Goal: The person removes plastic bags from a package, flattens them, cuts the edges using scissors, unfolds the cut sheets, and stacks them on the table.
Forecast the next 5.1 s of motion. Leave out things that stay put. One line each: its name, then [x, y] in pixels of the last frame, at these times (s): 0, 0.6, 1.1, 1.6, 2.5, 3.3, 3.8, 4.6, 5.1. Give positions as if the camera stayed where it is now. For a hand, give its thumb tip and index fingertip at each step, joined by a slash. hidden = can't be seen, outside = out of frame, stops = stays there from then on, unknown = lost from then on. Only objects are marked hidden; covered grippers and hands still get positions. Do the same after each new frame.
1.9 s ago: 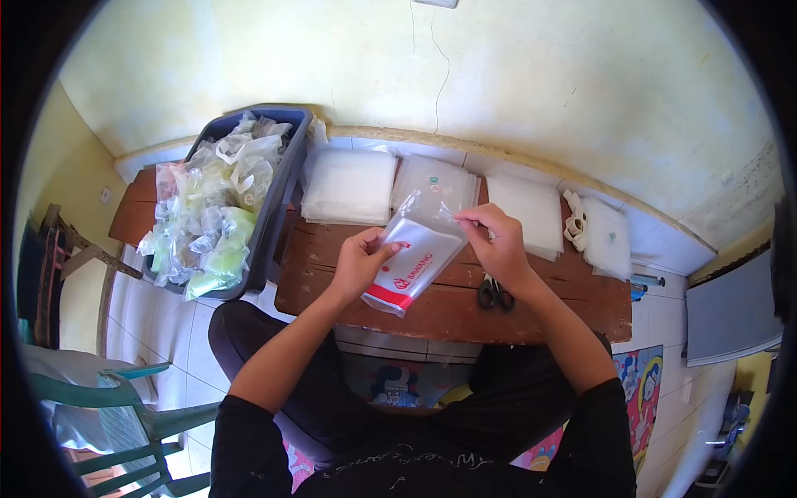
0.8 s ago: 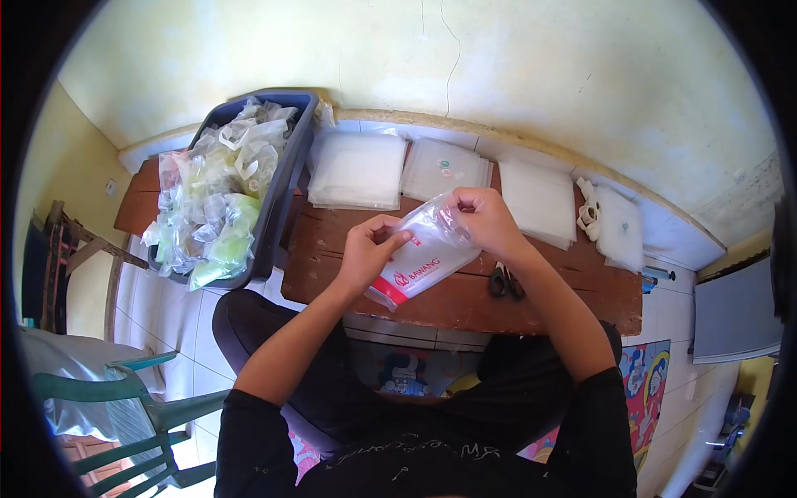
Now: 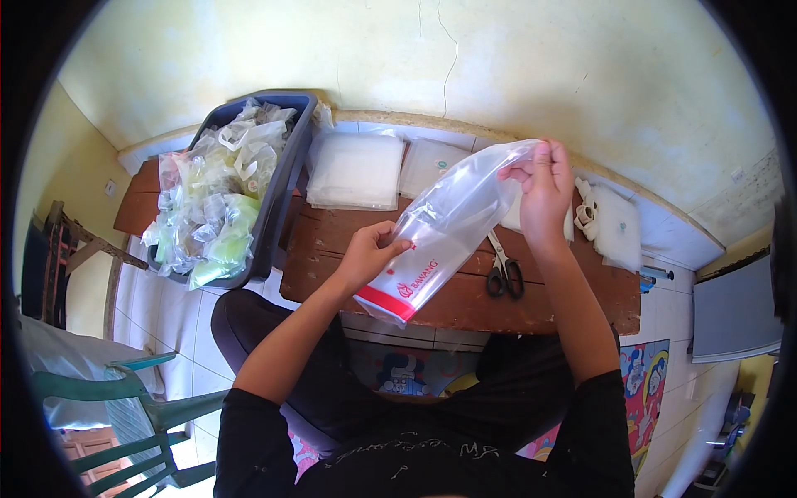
red and white pack of plastic bags: [415, 265] [350, 235] [338, 233] stops
clear plastic bag: [463, 199] [477, 128] [455, 186] [446, 208] [473, 248] [430, 252] [431, 267] [426, 269] [433, 261]
left hand: [410, 246]/[410, 242] [337, 193]/[335, 192] [398, 202]/[393, 183] [384, 194]/[389, 189] [406, 275]/[408, 240] [389, 228]/[390, 231] [390, 248]/[389, 234] [393, 250]/[397, 242] [390, 248]/[395, 239]
right hand: [537, 142]/[519, 143] [580, 148]/[566, 145] [544, 168]/[530, 171] [530, 169]/[525, 174] [534, 198]/[536, 193] [444, 300]/[435, 297] [481, 260]/[468, 240] [453, 273]/[462, 254] [481, 237]/[484, 241]

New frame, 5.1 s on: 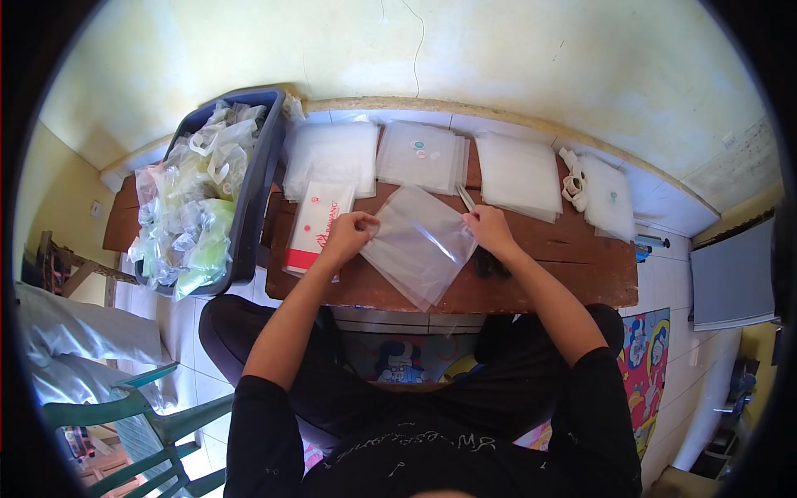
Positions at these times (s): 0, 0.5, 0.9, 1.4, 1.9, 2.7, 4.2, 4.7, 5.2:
clear plastic bag: [417, 245] [416, 245] [412, 241] [419, 235] [417, 239] [405, 247] [400, 243] [405, 246] [414, 259]
left hand: [371, 236]/[376, 226] [366, 232]/[367, 215] [358, 227]/[357, 211] [363, 232]/[363, 216] [365, 230]/[367, 214] [359, 221]/[361, 206] [349, 219]/[350, 206] [356, 223]/[358, 209] [371, 228]/[375, 211]
right hand: [464, 216]/[469, 220] [466, 228]/[470, 217] [468, 229]/[467, 211] [475, 212]/[481, 214] [468, 225]/[470, 213] [459, 247]/[468, 244] [460, 258]/[462, 241] [456, 235]/[463, 224] [448, 239]/[454, 232]

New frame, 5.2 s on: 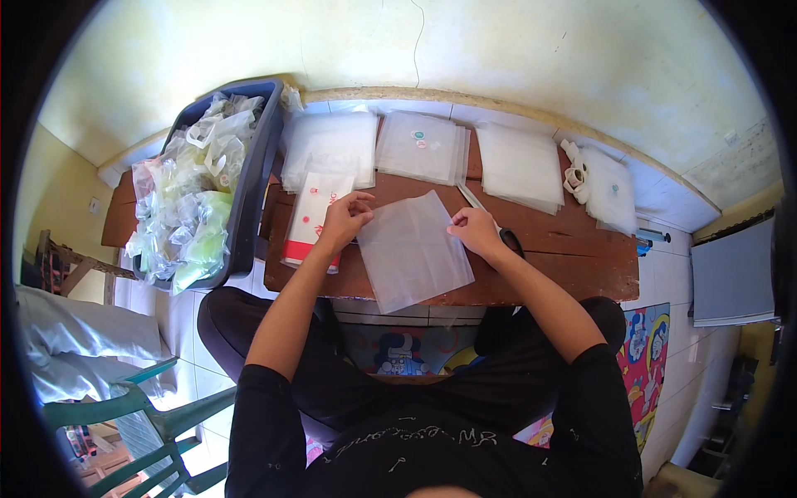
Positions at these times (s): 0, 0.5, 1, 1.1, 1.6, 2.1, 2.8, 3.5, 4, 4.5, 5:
clear plastic bag: [413, 250] [416, 246] [411, 243] [412, 243] [411, 241] [411, 242] [412, 242] [411, 241] [414, 234] stops
left hand: [370, 219]/[374, 201] [365, 213]/[368, 198] [364, 209]/[365, 195] [365, 209]/[366, 195] [358, 201]/[359, 195] [350, 198]/[356, 193] [361, 209]/[358, 196] [360, 204]/[359, 190] stops
right hand: [449, 230]/[455, 223] [454, 227]/[461, 218] [435, 236]/[437, 212] [426, 247]/[427, 221] unknown

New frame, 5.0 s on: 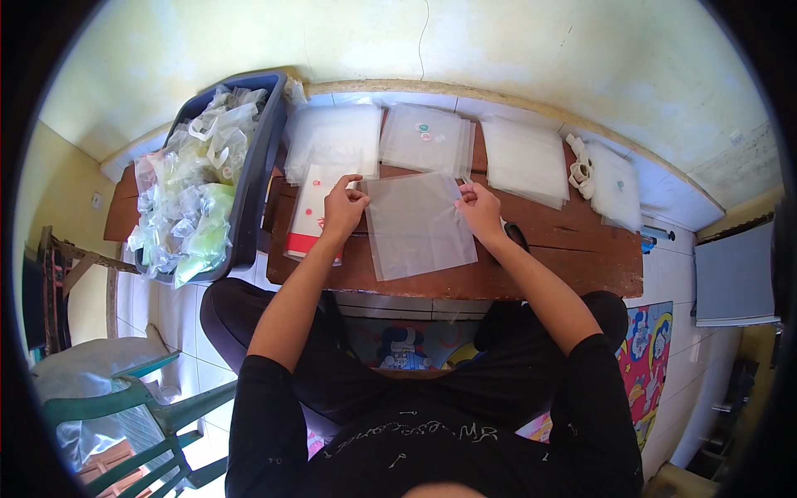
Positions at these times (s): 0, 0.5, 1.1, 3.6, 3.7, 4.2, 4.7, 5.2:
left hand: [367, 201]/[361, 181] [365, 200]/[359, 180] [410, 234]/[402, 204] unknown
right hand: [457, 201]/[461, 189] [419, 234]/[420, 204] [419, 235]/[420, 207] unknown

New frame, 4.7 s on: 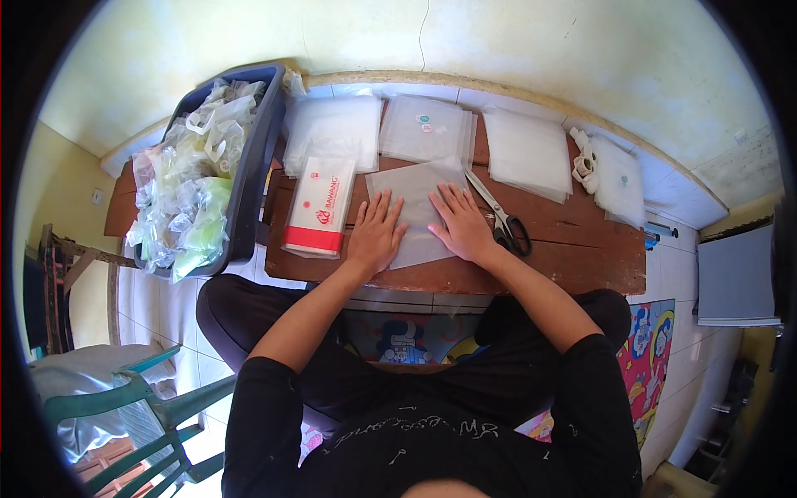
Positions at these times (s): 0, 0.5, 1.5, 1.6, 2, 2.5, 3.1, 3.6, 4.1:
clear plastic bag: hidden [419, 212] [424, 214] [423, 213] [426, 215] [430, 183] [420, 173] [410, 174] [412, 195]

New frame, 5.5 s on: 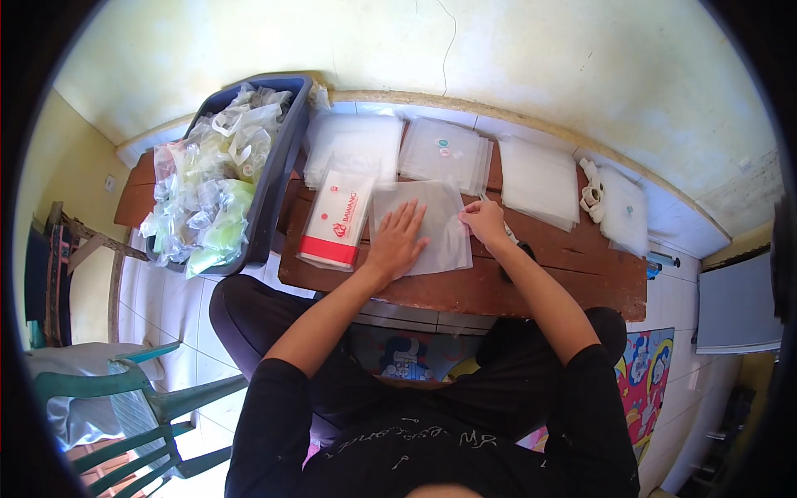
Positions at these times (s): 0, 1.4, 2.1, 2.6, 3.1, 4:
left hand: [424, 239]/[419, 204] [423, 237]/[426, 217] [401, 215]/[405, 210] [420, 236]/[429, 217] [419, 235]/[428, 217] [426, 235]/[432, 212]
right hand: [461, 214]/[464, 214] [431, 239]/[439, 209] stops

